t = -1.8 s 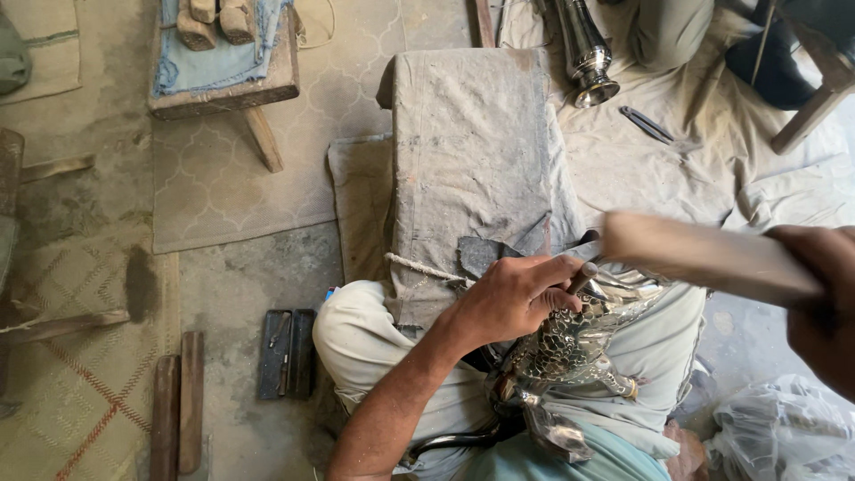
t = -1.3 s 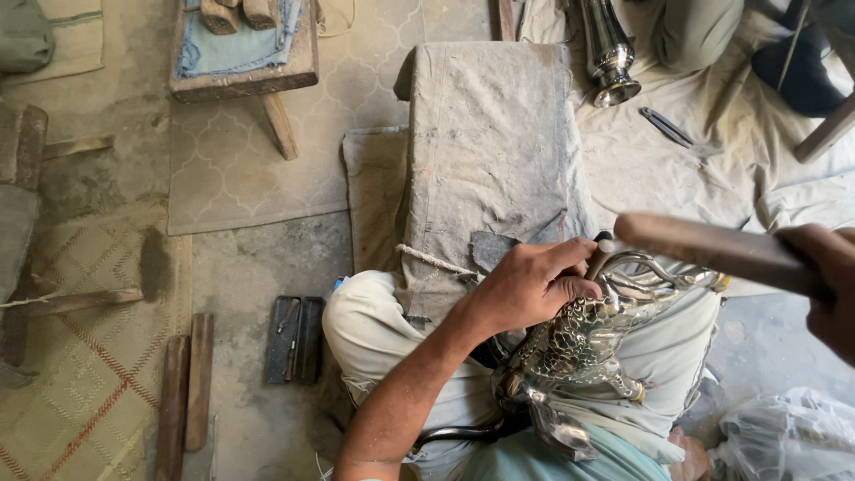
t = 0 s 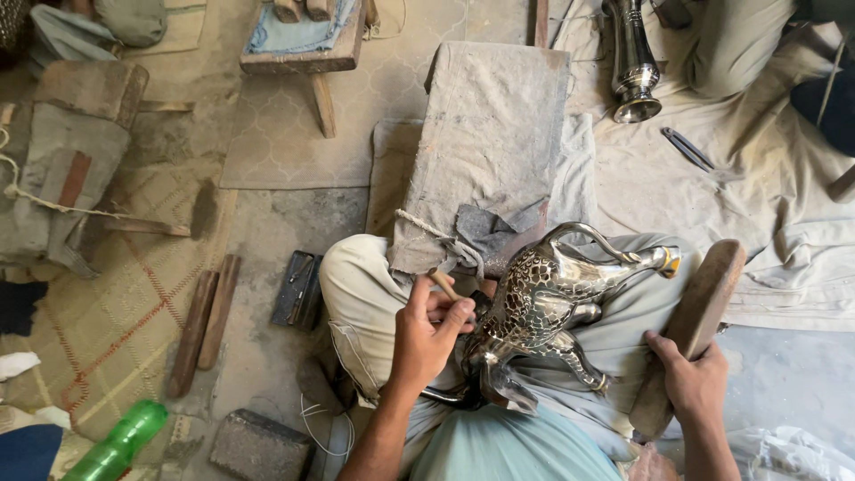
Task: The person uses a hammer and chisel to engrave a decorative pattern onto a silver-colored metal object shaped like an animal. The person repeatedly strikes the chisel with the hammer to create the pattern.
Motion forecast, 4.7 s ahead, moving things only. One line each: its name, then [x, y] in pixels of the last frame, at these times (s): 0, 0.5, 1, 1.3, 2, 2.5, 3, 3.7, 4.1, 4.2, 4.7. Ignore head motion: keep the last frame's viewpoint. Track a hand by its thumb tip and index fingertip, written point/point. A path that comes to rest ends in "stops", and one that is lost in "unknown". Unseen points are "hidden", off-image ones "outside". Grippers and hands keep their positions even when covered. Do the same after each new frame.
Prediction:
wooden mallet stick: [689, 337] [763, 268] [616, 122] [592, 145] [599, 181] [624, 191] [659, 171] [671, 189] [668, 206] [682, 187] [674, 220]
small metal chisel: [448, 289] [522, 225] [521, 235] [522, 234] [527, 238] [533, 241] [532, 229] [549, 238] [550, 239] [548, 235] [552, 244]
left hand: [467, 299]/[454, 284] [544, 237]/[525, 223] [546, 242]/[535, 236] [546, 242]/[536, 241] [546, 243]/[538, 244] [549, 245]/[542, 244] [559, 241]/[544, 241] [568, 249]/[554, 245] [567, 247]/[554, 239] [567, 248]/[554, 238] [565, 254]/[555, 247]
right hand: [653, 330]/[666, 335] [704, 305]/[745, 298] [691, 168]/[654, 94] [665, 144]/[620, 109] [667, 166]/[636, 141] [688, 183]/[651, 155] [768, 181]/[701, 117] [748, 197]/[695, 132] [757, 214]/[695, 155] [754, 214]/[697, 154] [764, 231]/[700, 175]

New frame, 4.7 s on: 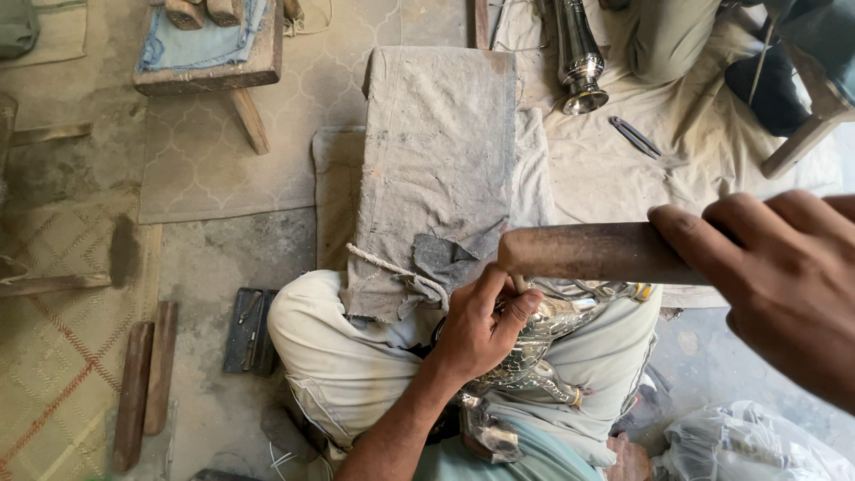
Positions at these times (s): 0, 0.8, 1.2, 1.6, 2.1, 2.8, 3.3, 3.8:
wooden mallet stick: [641, 253] [694, 243] [686, 224] [651, 253] [643, 246] [643, 258] [647, 264] [664, 257]
small metal chisel: [518, 283] [528, 290] [530, 290] [528, 294] [525, 291] [522, 291] [522, 296] [518, 305]
left hand: [534, 296]/[522, 284] [545, 308]/[530, 287] [546, 310]/[536, 278] [544, 309]/[532, 285] [542, 307]/[526, 292] [540, 307]/[531, 282] [539, 310]/[532, 286] [540, 317]/[527, 300]
right hand: [732, 263]/[665, 206] [776, 283]/[737, 215] [722, 260]/[698, 207] [710, 268]/[688, 215] [700, 261]/[682, 214] [710, 262]/[673, 212] [714, 274]/[686, 223] [731, 298]/[708, 228]

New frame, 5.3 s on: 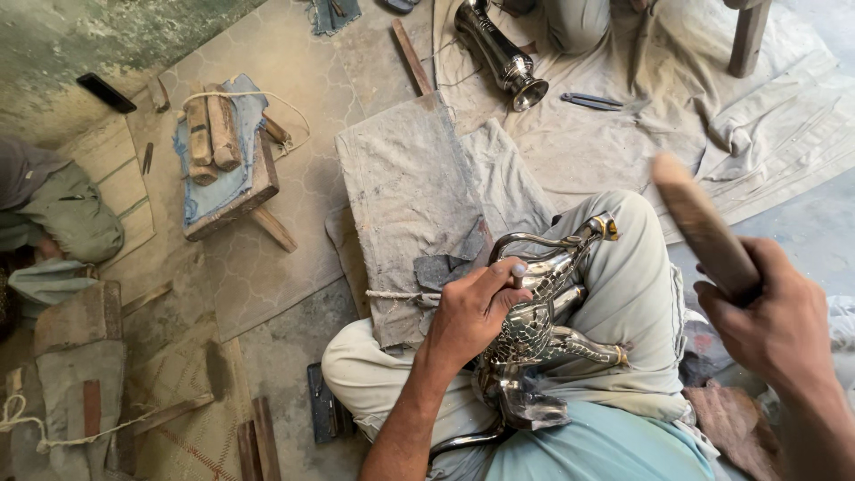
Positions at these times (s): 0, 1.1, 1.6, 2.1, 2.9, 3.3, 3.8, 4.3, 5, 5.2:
wooden mallet stick: [712, 240] [701, 240] [715, 238] [711, 250] [668, 283] [720, 283] [691, 258] [696, 242] [709, 242] [711, 239]
small metal chisel: [517, 275] [528, 279] [535, 274] [538, 275] [531, 283] [551, 286] [514, 281] [526, 285] stops
left hand: [530, 292]/[521, 260] [535, 294]/[533, 262] [534, 293]/[535, 262] [532, 293]/[537, 261] [527, 296]/[535, 266] [527, 298]/[549, 276] [525, 299]/[517, 271] [521, 300]/[527, 271] stops
right hand: [702, 288]/[728, 247] [695, 275]/[696, 228] [687, 283]/[688, 240] [696, 290]/[705, 244] [707, 297]/[690, 253] [707, 292]/[712, 261] [712, 281]/[711, 240] [679, 271]/[686, 241] [687, 279]/[692, 237] [678, 284]/[685, 248]

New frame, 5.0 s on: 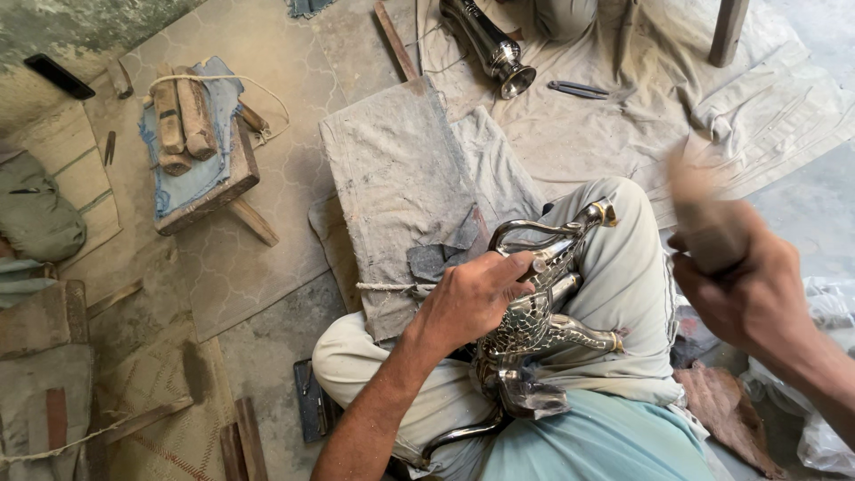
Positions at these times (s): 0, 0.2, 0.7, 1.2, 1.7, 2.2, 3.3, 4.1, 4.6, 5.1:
wooden mallet stick: [708, 224] [710, 221] [665, 266] [688, 259] [679, 260] [715, 214] [728, 245] [644, 273] [710, 208] [546, 167]
small metal chisel: [532, 270] [533, 270] [531, 275] [527, 273] [508, 269] [516, 280] [526, 277] [522, 285] [452, 296] [466, 285]
left hand: [524, 287]/[534, 253] [524, 288]/[534, 255] [523, 290]/[538, 257] [517, 291]/[532, 262] [515, 285]/[516, 258] [505, 294]/[518, 267] [514, 295]/[528, 262] [507, 292]/[514, 269] [475, 294]/[466, 291] [486, 286]/[476, 289]
right hand: [686, 262]/[692, 220] [678, 267]/[685, 230] [679, 283]/[684, 239] [688, 287]/[689, 244] [718, 283]/[708, 243] [667, 266]/[680, 229] [666, 278]/[674, 249] [692, 297]/[685, 252] [688, 264]/[718, 246] [571, 182]/[552, 134]

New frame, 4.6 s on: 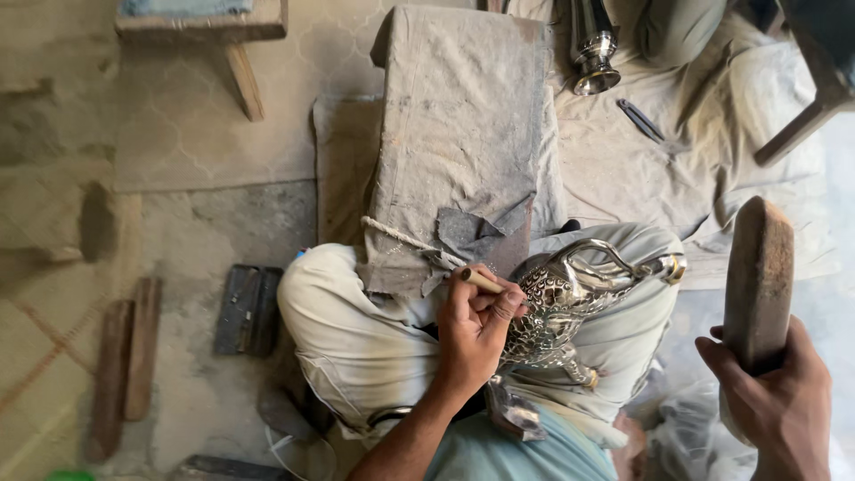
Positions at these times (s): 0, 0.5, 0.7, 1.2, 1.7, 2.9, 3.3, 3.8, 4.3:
wooden mallet stick: [755, 305] [685, 204] [576, 223] [565, 231] [711, 235] [663, 220] [664, 239] [667, 243] [683, 232]
small metal chisel: [486, 283] [511, 279] [510, 287] [519, 292] [520, 274] [536, 280] [540, 283] stops
left hand: [514, 293]/[502, 284] [536, 292]/[521, 289] [537, 296]/[524, 293] [538, 298]/[527, 289] [542, 287]/[526, 259] [560, 286]/[548, 267] [565, 287]/[550, 272] stops
right hand: [709, 344]/[738, 339] [704, 233]/[724, 174] [675, 219]/[627, 160] [674, 222]/[607, 170] [810, 286]/[763, 189] [764, 247]/[685, 171] [788, 244]/[688, 169] [781, 247]/[707, 187] [769, 252]/[701, 183]

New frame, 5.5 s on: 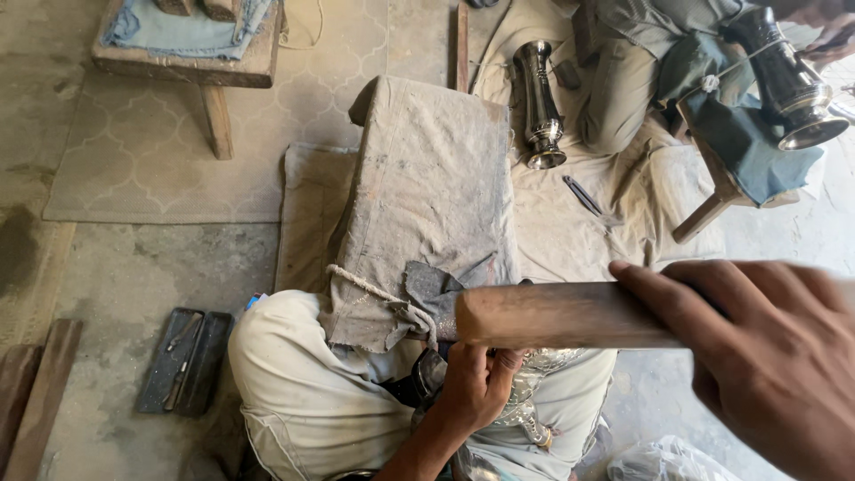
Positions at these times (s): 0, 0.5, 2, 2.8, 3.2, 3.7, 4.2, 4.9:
wooden mallet stick: [621, 314] [599, 300] [630, 328] [648, 310] [633, 321] [626, 344] [621, 336] [634, 317]
small metal chisel: hidden hidden [532, 334] [531, 331] [531, 332] [524, 335] [532, 331] [540, 318]
left hand: [522, 341]/[515, 327] [514, 336]/[509, 330] [542, 356]/[537, 325] [531, 360]/[533, 331] [532, 362]/[544, 326] [521, 356]/[538, 328] [525, 352]/[543, 319] [548, 344]/[547, 316]
right hand: [706, 327]/[626, 262] [679, 328]/[636, 239] [629, 340]/[654, 325] [623, 349]/[645, 330] [621, 351]/[641, 333] [628, 355]/[646, 339] [649, 363]/[657, 349] [659, 353]/[676, 325]

